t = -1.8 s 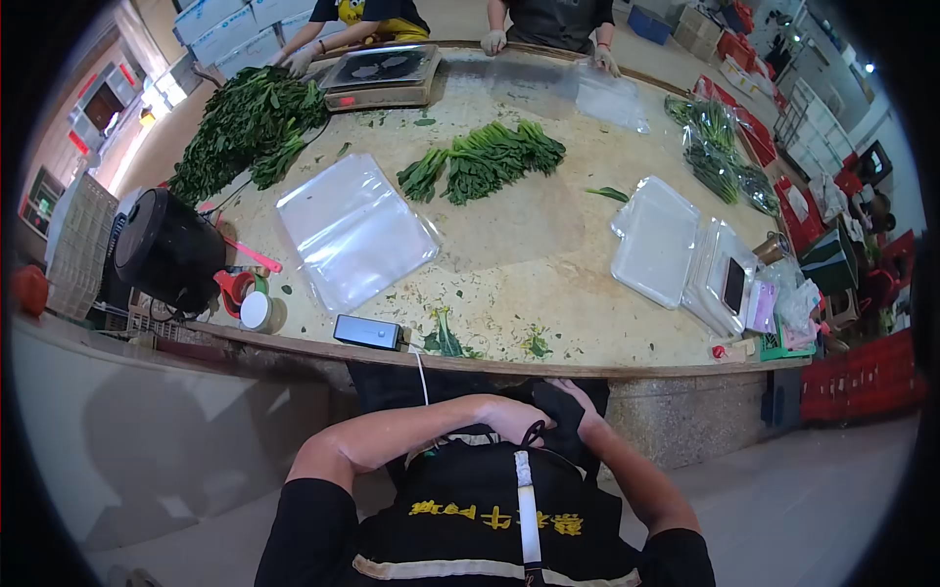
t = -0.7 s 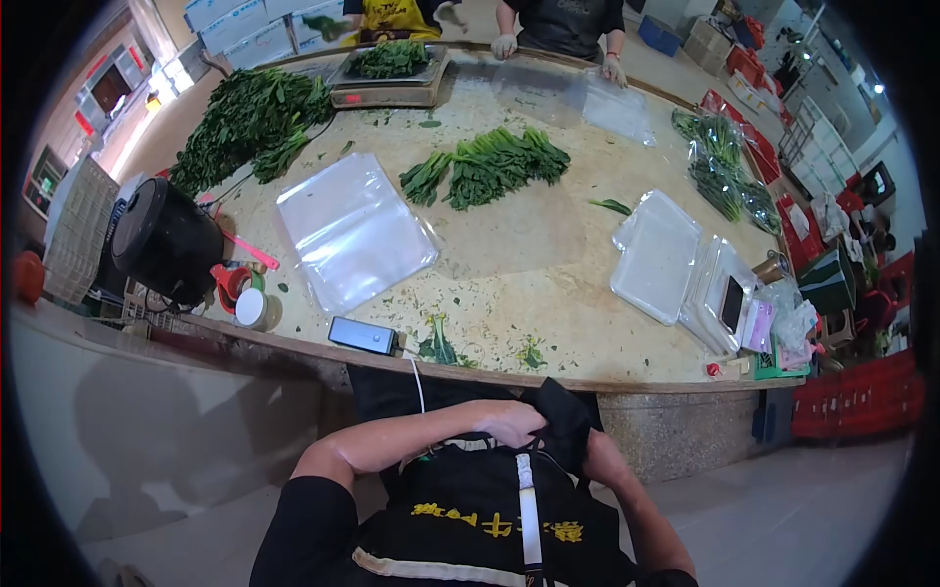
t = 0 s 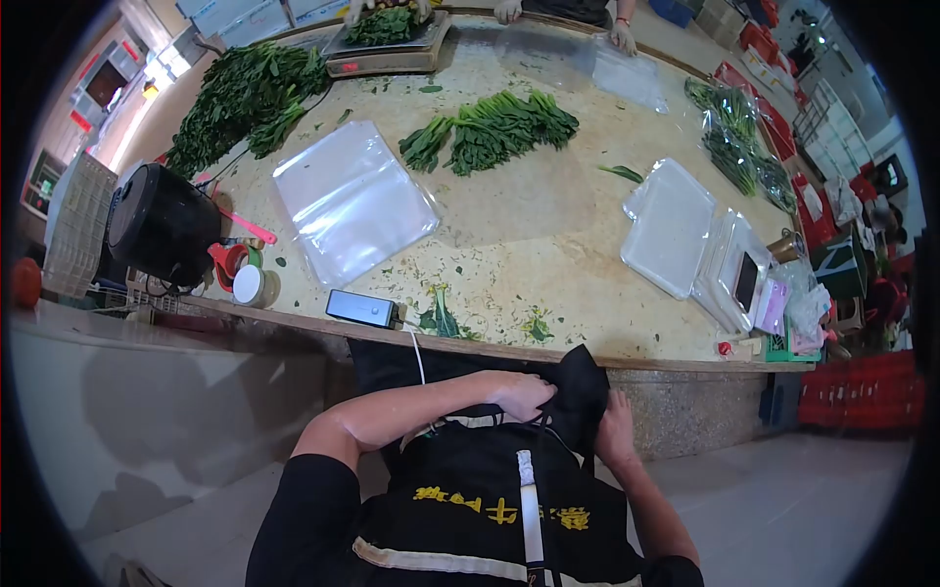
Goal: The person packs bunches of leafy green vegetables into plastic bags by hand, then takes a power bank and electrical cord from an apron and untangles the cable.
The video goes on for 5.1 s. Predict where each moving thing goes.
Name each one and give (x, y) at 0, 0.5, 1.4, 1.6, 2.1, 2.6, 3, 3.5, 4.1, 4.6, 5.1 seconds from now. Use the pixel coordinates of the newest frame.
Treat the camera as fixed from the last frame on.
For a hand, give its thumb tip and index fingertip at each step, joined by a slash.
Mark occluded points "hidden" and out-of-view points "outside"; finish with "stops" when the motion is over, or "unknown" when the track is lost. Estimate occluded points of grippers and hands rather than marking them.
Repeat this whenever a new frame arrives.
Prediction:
left hand: (546, 421)/(539, 397) (551, 427)/(541, 398) (538, 390)/(536, 384) (544, 395)/(560, 391) (566, 398)/(584, 379) (562, 405)/(580, 391) (583, 403)/(585, 395) (592, 398)/(580, 387) (590, 390)/(577, 377) (588, 400)/(577, 386) (582, 401)/(574, 384)
right hand: (592, 423)/(591, 408) (585, 436)/(584, 428) (588, 456)/(592, 457) (588, 456)/(587, 452) (590, 446)/(593, 436) (593, 439)/(594, 435) (583, 453)/(589, 447) (587, 454)/(594, 447) (577, 440)/(583, 425) (584, 472)/(588, 455) (593, 446)/(593, 436)

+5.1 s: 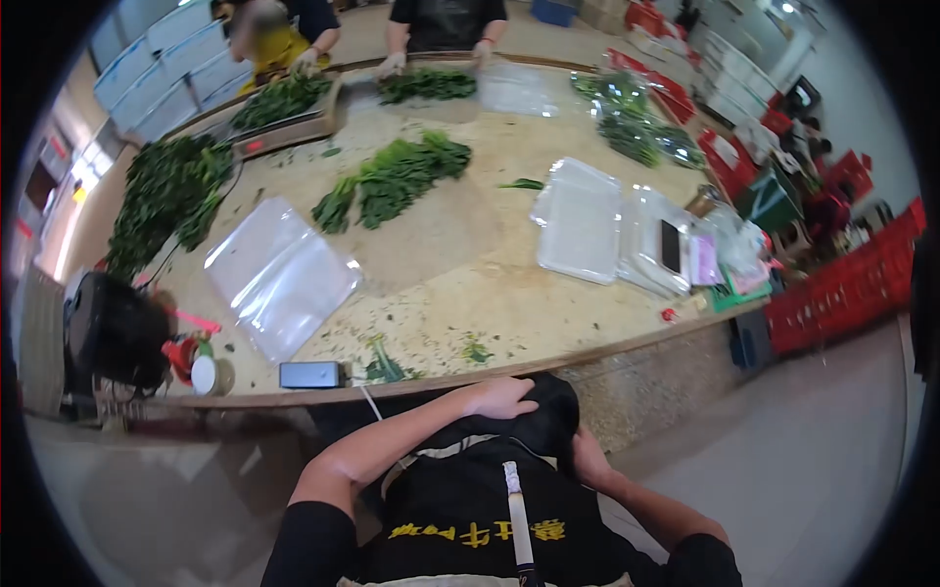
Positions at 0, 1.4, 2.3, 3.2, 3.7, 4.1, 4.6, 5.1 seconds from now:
bunch of leafy greens: (394, 179) (396, 177) (411, 198) (413, 198) (424, 256) (414, 321) (392, 325) (384, 325)
clear plastic wrapping sheet: (426, 235) (426, 235) (426, 235) (422, 217) (443, 272) (433, 330) (419, 334) (410, 337)
left hand: (536, 405)/(525, 392) (352, 194)/(330, 200) (388, 204)/(370, 196) (397, 179)/(378, 191) (344, 280)/(333, 270) (292, 320)/(284, 312) (299, 316)/(294, 308) (283, 290)/(279, 283)
right hand: (565, 444)/(563, 435) (431, 147)/(454, 133) (432, 194)/(448, 175) (415, 159)/(424, 169) (417, 229)/(411, 230) (401, 299)/(394, 292) (375, 302)/(366, 294) (370, 301)/(360, 294)

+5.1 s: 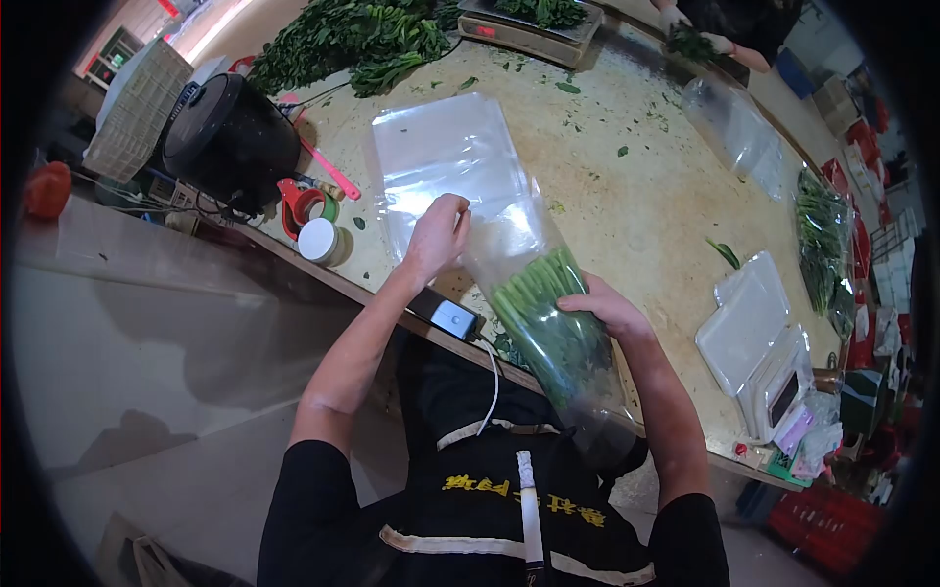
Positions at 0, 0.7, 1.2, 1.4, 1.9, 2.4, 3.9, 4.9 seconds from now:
bunch of leafy greens: (551, 318) (579, 321) (630, 348) (622, 350) (630, 361) (743, 317) (821, 279) hidden
bunch of leafy greens: (540, 10) (540, 10) (540, 10) (540, 10) (540, 10) (540, 10) (540, 10) (599, 113)
clear plastic wrapping sheet: (558, 335) (586, 357) (622, 362) (618, 359) (623, 371) (752, 295) (650, 277) (650, 277)
clear plastic bag: (463, 191) (566, 279) (628, 314) (624, 317) (630, 332) (704, 259) (816, 283) hidden
left hand: (466, 215)/(465, 205) (534, 242)/(535, 237) (615, 290)/(613, 285) (598, 303)/(599, 306) (576, 379)/(576, 386) (684, 286)/(690, 297) (617, 140)/(594, 121) (615, 93)/(598, 83)
right hand: (561, 299)/(547, 274) (597, 304)/(581, 281) (660, 336)/(659, 316) (668, 344)/(655, 338) (649, 402)/(644, 410) (804, 353)/(793, 341) (844, 308)/(845, 300) (625, 98)/(631, 98)

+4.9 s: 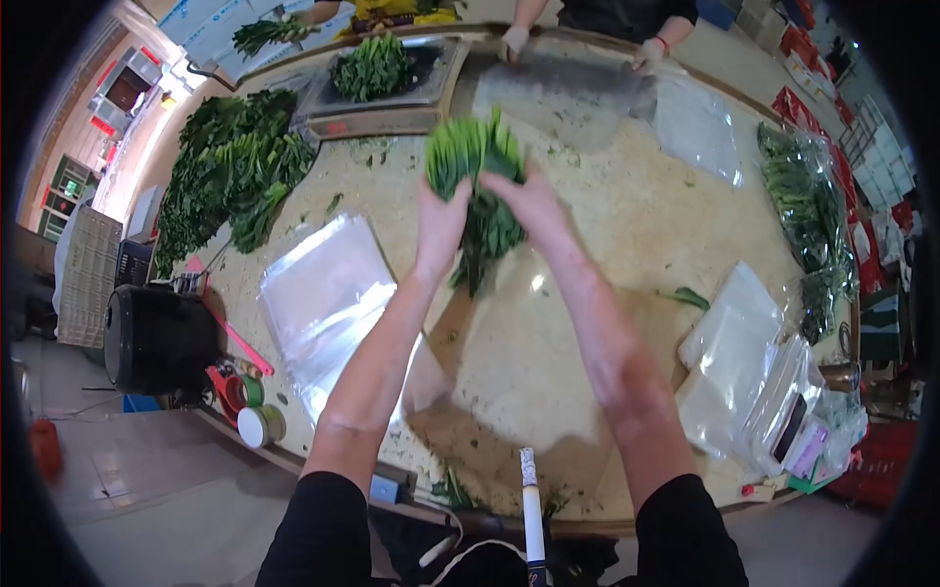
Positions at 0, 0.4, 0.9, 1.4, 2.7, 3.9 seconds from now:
bunch of leafy greens: (477, 191) (611, 278) (582, 357) (583, 358) (582, 368) (520, 423)
clear plastic wrapping sheet: (521, 345) (521, 345) (521, 345) (521, 345) (549, 354) (583, 374)
clear plastic bag: (338, 316) (338, 316) (338, 316) (338, 316) (338, 316) (362, 322)
left hand: (469, 178)/(450, 165) (608, 296)/(557, 239) (486, 286)/(475, 261) (435, 265)/(432, 255) (583, 366)/(559, 333) (349, 394)/(319, 382)
right hand: (486, 178)/(503, 163) (645, 308)/(639, 277) (636, 375)/(659, 358) (533, 281)/(531, 266) (616, 345)/(602, 339) (516, 442)/(513, 393)

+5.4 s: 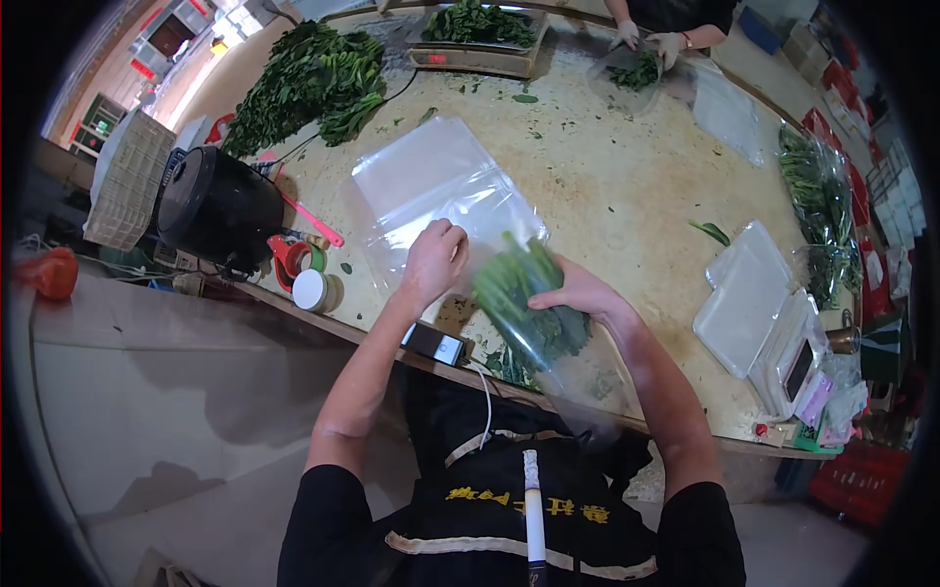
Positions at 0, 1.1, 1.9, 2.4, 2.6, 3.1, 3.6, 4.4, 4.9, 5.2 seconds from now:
bunch of leafy greens: (529, 301) (617, 306) (644, 328) (671, 281) (649, 288) (549, 317) (637, 306) (855, 293) hidden hidden
bunch of leafy greens: (477, 25) (477, 25) (477, 25) (477, 25) (477, 25) (477, 25) (477, 25) (477, 25) (609, 165) (607, 168)
clear plastic wrapping sheet: (555, 338) (602, 332) (619, 345) (695, 266) (801, 239) (633, 204) (609, 249) stops
clear plastic bag: (452, 213) (616, 308) (649, 321) (659, 279) (643, 289) (550, 305) (639, 293) (855, 293) hidden hidden
left hand: (465, 248)/(463, 244) (583, 272)/(584, 273) (608, 346)/(595, 360) (636, 271)/(638, 291) (608, 253)/(611, 274) (591, 282)/(587, 308) (673, 212)/(685, 254) (562, 305)/(553, 290) (548, 169)/(530, 148) (600, 154)/(567, 145)
right hand: (531, 306)/(532, 253) (664, 299)/(654, 296) (680, 372)/(674, 379) (737, 370)/(765, 330) (883, 363)/(889, 363) (677, 252)/(678, 235) (700, 290)/(694, 275) (754, 293)/(755, 284) (684, 182)/(698, 169) (630, 161)/(654, 151)

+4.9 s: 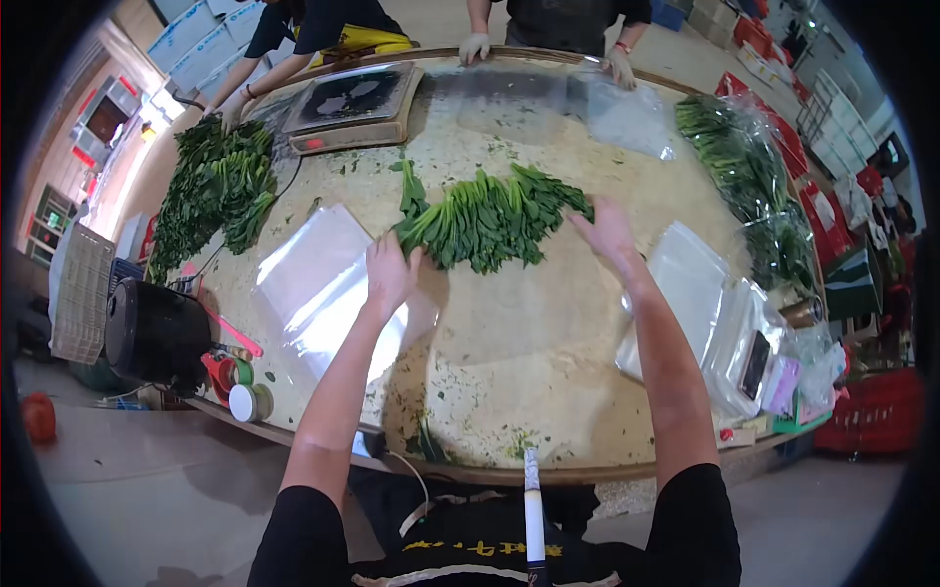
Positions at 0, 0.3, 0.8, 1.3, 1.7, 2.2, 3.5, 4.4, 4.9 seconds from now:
bunch of leafy greens: (492, 217) (494, 218) (495, 242) (510, 243) (497, 246) (494, 238) (450, 339) (437, 393) (415, 390)
clear plastic wrapping sheet: (521, 293) (521, 293) (521, 293) (521, 293) (496, 291) (503, 280) (505, 350) (495, 398) (478, 397)
left hand: (417, 250)/(397, 231) (474, 212)/(442, 211) (434, 197)/(420, 201) (475, 243)/(467, 246) (413, 252)/(403, 256) (462, 221)/(462, 225) (399, 360)/(390, 335) (352, 365)/(350, 353) (350, 354)/(348, 348)
right hand: (572, 216)/(588, 195) (512, 207)/(540, 186) (538, 238)/(554, 221) (600, 251)/(614, 243) (590, 227)/(570, 244) (504, 217)/(510, 219) (457, 342)/(457, 317) (444, 405)/(437, 362) (422, 398)/(415, 355)

